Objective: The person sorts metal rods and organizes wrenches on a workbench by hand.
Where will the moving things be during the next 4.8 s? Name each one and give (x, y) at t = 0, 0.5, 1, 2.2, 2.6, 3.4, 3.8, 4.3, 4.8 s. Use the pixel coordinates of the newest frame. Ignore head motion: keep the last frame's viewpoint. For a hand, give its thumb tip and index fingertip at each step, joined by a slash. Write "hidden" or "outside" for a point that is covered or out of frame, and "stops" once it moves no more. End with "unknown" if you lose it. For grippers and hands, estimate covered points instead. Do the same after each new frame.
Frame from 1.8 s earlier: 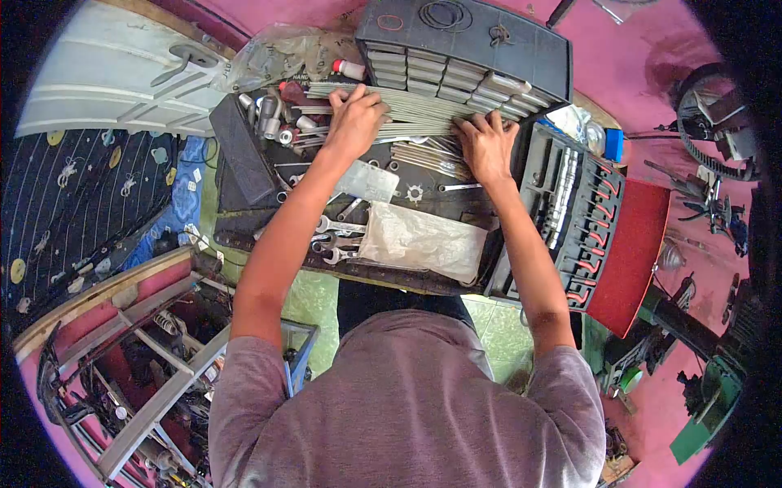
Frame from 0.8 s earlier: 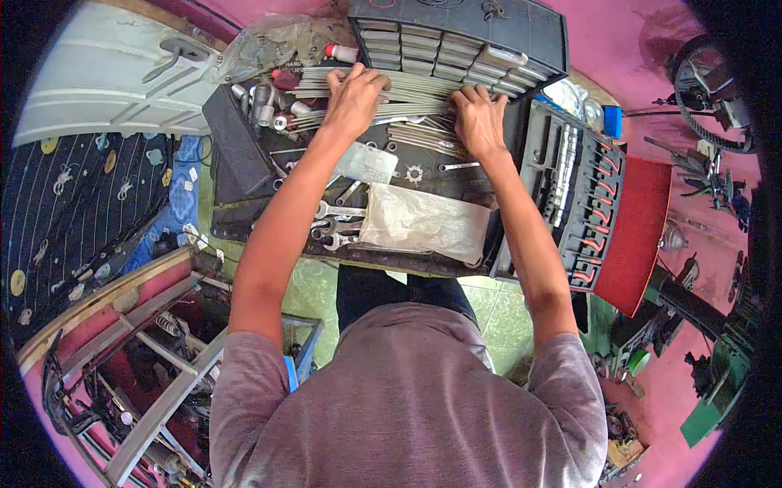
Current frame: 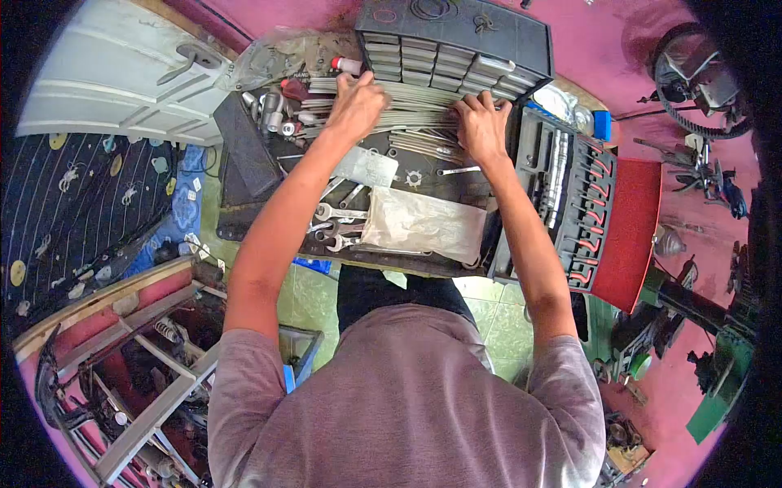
thin metal rod: hidden hidden hidden hidden hidden (429, 115) (455, 129) (518, 180) (563, 258)
left hand: (379, 104)/(385, 100) (379, 105)/(385, 102) (361, 117)/(366, 114) (342, 113)/(349, 108) (335, 109)/(347, 105) (369, 129)/(384, 121) (403, 136)/(416, 135) (476, 171)/(482, 170) (535, 252)/(542, 251)
right hand: (464, 128)/(456, 106) (477, 130)/(469, 110) (475, 132)/(466, 121) (443, 116)/(438, 109) (441, 116)/(434, 110) (513, 126)/(512, 120) (540, 149)/(541, 132) (589, 217)/(582, 202) (618, 288)/(618, 273)

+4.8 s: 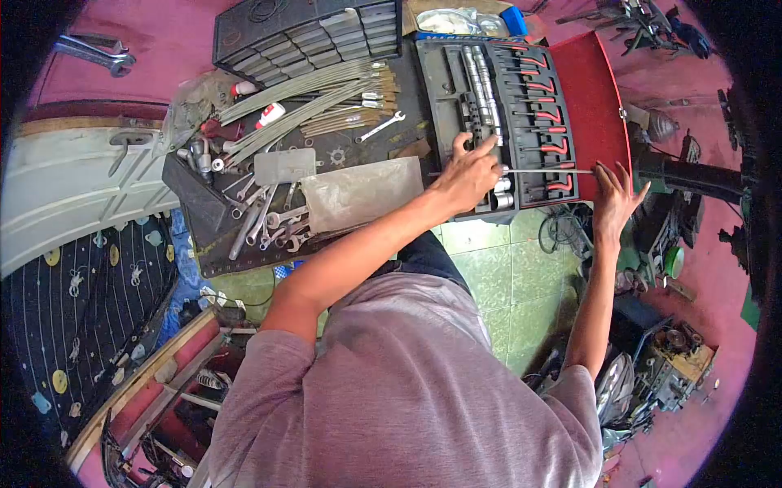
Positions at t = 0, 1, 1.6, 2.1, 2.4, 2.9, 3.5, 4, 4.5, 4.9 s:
translucent plastic sleeve: (363, 193) (363, 193) (363, 193) (363, 193) (363, 193) (363, 193) (363, 193) (363, 193) (295, 214) (304, 212)
thin metal rod: (523, 171) (507, 167) (475, 165) (449, 165) (428, 170) (405, 174) (409, 175) (412, 177) (389, 173) (386, 174)
left hand: (484, 177)/(493, 172) (470, 174)/(478, 171) (447, 174)/(450, 170) (419, 176)/(421, 172) (403, 181)/(405, 175) (392, 182)/(397, 178) (421, 179)/(423, 174) (424, 181)/(423, 178) (335, 197)/(337, 183) (336, 199)/(337, 189)
right hand: (604, 182)/(596, 166) (593, 175)/(588, 158) (563, 161)/(554, 150) (542, 161)/(530, 147) (525, 163)/(511, 149) (496, 164)/(482, 151) (503, 168)/(487, 154) (507, 168)/(491, 157) (483, 156)/(468, 147) (479, 155)/(464, 147)

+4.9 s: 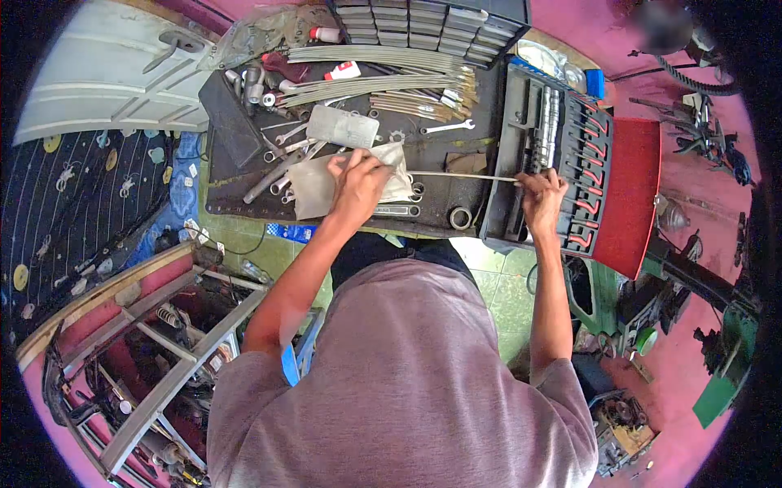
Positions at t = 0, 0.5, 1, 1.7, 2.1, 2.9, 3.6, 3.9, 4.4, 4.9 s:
translucent plastic sleeve: (347, 181) (379, 173) (429, 171) (454, 167) (440, 167) (432, 170) (451, 178) (450, 182) (432, 196) (430, 205)
thin metal rod: (437, 173) (443, 166) (429, 168) (440, 171) (423, 189) (423, 177) (441, 174) (438, 176) (425, 180) (434, 180)
left hand: (386, 179)/(391, 170) (427, 171)/(438, 166) (475, 180)/(484, 177) (426, 191)/(427, 177) (398, 201)/(399, 192) (392, 185)/(389, 178) (381, 171)/(384, 165) (375, 178)/(376, 172) (357, 174)/(356, 167) (349, 168)/(345, 156)
right hand: (529, 189)/(519, 176) (531, 187)/(522, 175) (513, 192)/(502, 174) (513, 204)/(509, 185) (486, 200)/(481, 181) (491, 192)/(493, 178) (512, 191)/(512, 186) (517, 197)/(518, 192) (535, 200)/(539, 183) (515, 220)/(521, 206)

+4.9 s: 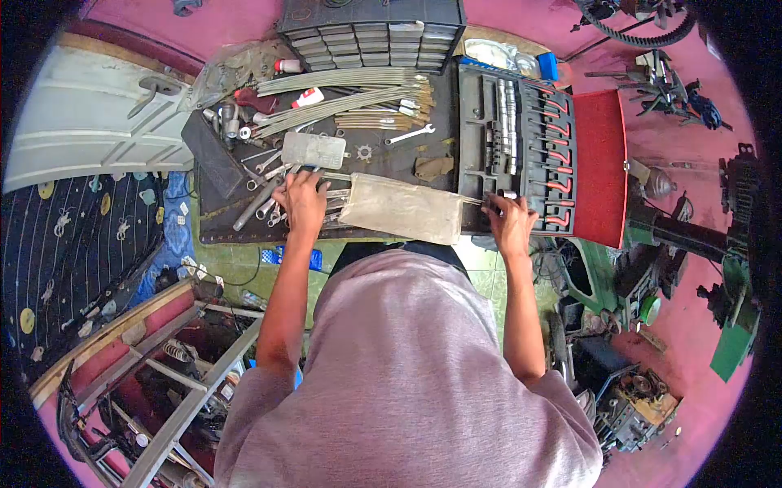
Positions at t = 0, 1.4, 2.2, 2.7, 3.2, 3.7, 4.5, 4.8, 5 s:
thin metal rod: hidden hidden hidden hidden hidden (331, 104) (423, 146) (483, 169) (518, 188)
left hand: (325, 186)/(319, 176) (325, 186)/(327, 182) (331, 106)/(333, 98) (331, 103)/(333, 101) (329, 100)/(331, 99) (333, 109)/(336, 108) (414, 151)/(418, 149) (466, 175)/(472, 171) (499, 192)/(509, 188)
right hand: (486, 211)/(491, 196) (487, 189)/(484, 184) (380, 101)/(376, 91) (372, 100)/(371, 94) (383, 92)/(378, 89) (417, 91)/(407, 86) (499, 150)/(494, 136) (560, 183)/(554, 168) (587, 204)/(583, 188)

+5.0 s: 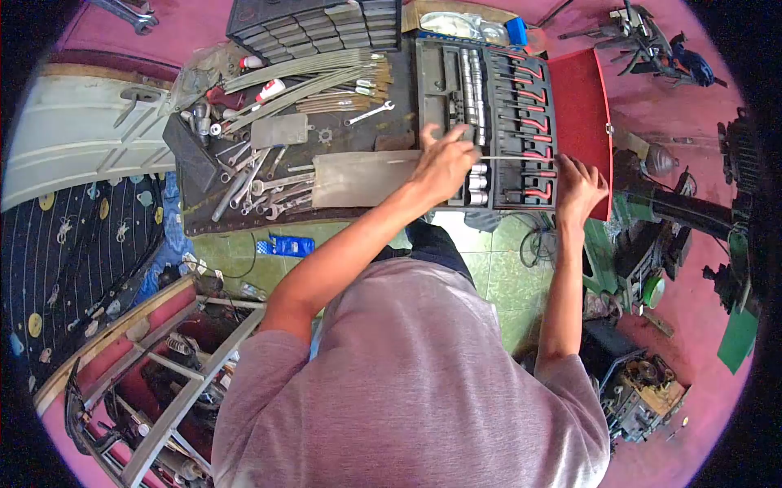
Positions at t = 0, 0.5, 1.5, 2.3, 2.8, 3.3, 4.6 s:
thin metal rod: (484, 157) (510, 174) (507, 172) (460, 161) (421, 159) (386, 159) hidden
left hand: (461, 163)/(473, 158) (492, 180)/(504, 173) (491, 178)/(497, 174) (463, 168)/(469, 165) (449, 163)/(457, 159) (441, 160)/(448, 154) (397, 140)/(401, 135)
right hand: (566, 172)/(560, 154) (584, 191)/(584, 179) (580, 194)/(580, 180) (536, 181)/(532, 165) (503, 164)/(499, 152) (473, 166)/(465, 154) (414, 138)/(408, 121)

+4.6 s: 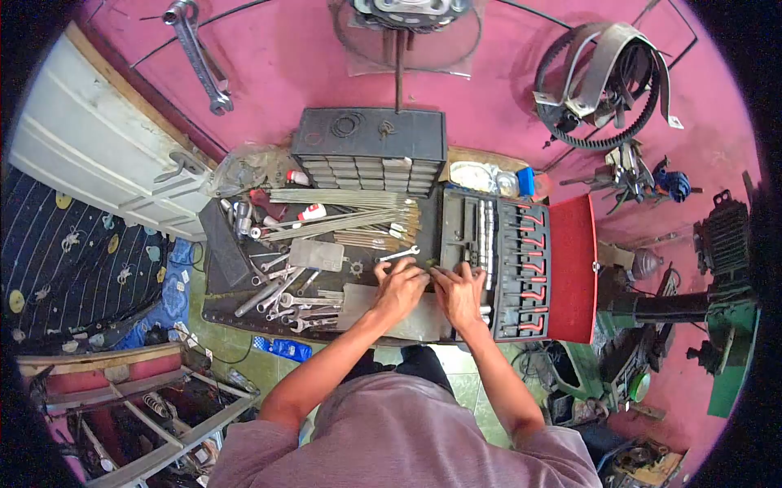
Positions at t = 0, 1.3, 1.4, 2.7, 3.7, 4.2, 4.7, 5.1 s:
thin metal rod: hidden hidden hidden (327, 224) (377, 242) (434, 270) (514, 313) (519, 324)
left hand: (422, 285)/(426, 280) (323, 227)/(325, 227) (323, 227)/(326, 226) (316, 234)/(322, 229) (362, 251)/(366, 250) (413, 275)/(415, 272) (489, 312)/(493, 309) (505, 325)/(507, 322)
right hand: (437, 285)/(433, 270) (351, 223)/(350, 218) (351, 223)/(349, 218) (396, 213)/(393, 208) (448, 230)/(439, 222) (511, 274)/(503, 267) (574, 329)/(572, 320) (584, 345)/(581, 335)

